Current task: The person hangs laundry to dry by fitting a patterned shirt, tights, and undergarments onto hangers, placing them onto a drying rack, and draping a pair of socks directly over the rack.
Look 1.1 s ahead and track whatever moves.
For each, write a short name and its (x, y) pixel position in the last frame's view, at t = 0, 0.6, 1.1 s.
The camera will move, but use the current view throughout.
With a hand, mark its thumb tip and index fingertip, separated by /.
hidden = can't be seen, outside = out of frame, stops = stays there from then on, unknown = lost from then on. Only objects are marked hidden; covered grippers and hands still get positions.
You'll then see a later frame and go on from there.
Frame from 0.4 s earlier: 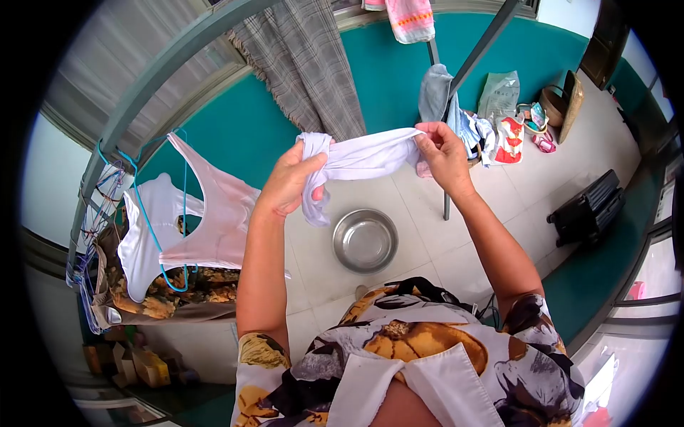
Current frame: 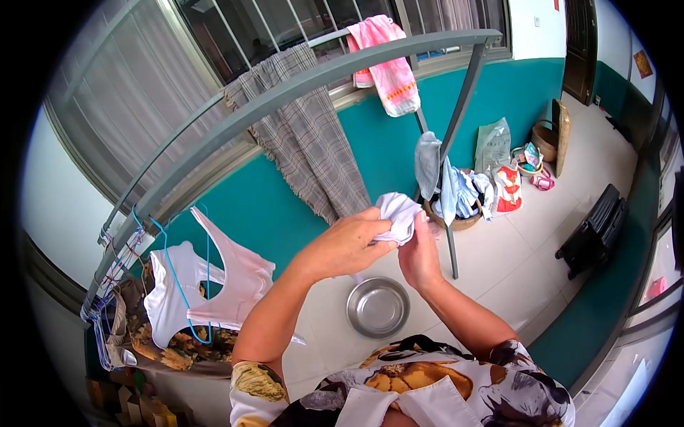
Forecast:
pale lavender socks: (397, 217) (295, 119) (288, 133)
left hand: (387, 240)/(393, 227) (255, 112)/(276, 101) (253, 122)/(268, 106)
right hand: (425, 210)/(398, 201) (259, 90)/(265, 86) (247, 109)/(268, 90)

